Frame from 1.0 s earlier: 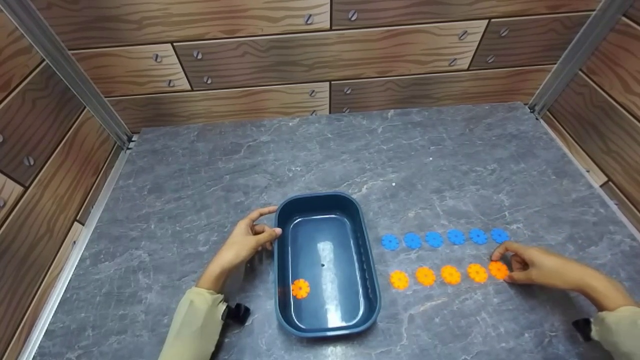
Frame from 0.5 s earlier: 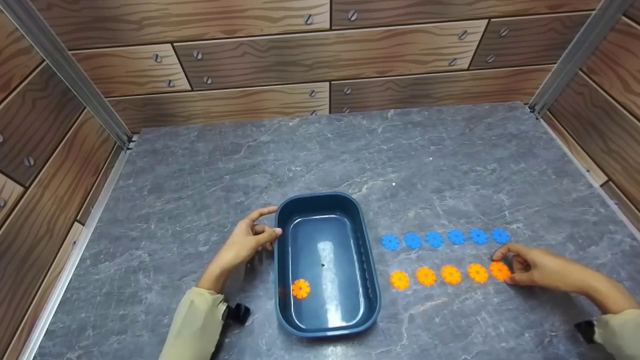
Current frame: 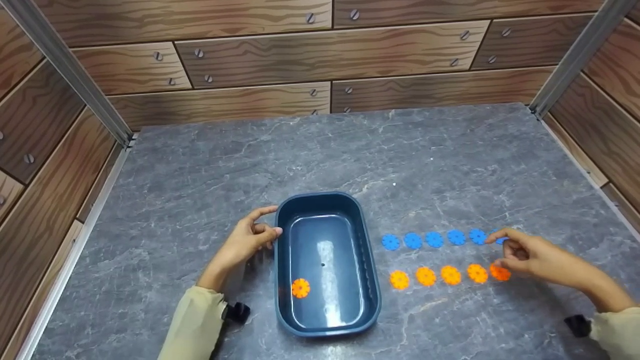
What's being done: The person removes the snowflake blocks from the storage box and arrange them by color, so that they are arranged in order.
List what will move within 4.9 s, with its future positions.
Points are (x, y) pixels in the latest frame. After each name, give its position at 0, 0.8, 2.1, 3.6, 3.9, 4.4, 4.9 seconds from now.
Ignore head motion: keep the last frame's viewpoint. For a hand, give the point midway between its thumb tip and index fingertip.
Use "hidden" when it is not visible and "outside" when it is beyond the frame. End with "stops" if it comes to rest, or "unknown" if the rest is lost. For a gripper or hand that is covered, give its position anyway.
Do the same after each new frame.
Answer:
right hand: (494, 256) (439, 257) (331, 270) (311, 289) (311, 290) (313, 291) (315, 287)

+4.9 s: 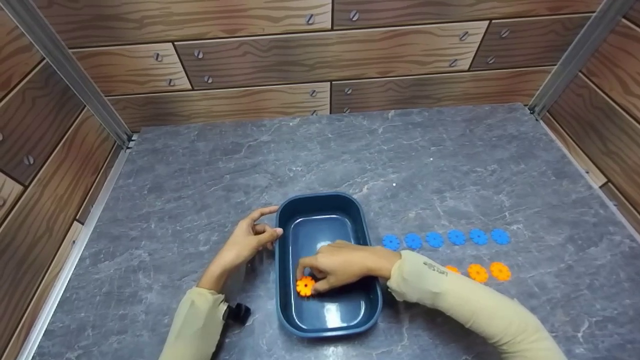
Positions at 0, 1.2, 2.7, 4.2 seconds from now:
orange snowflake block: (306, 286) (382, 249) (508, 250) (525, 273)
right hand: (315, 287) (390, 254) (512, 254) (526, 275)

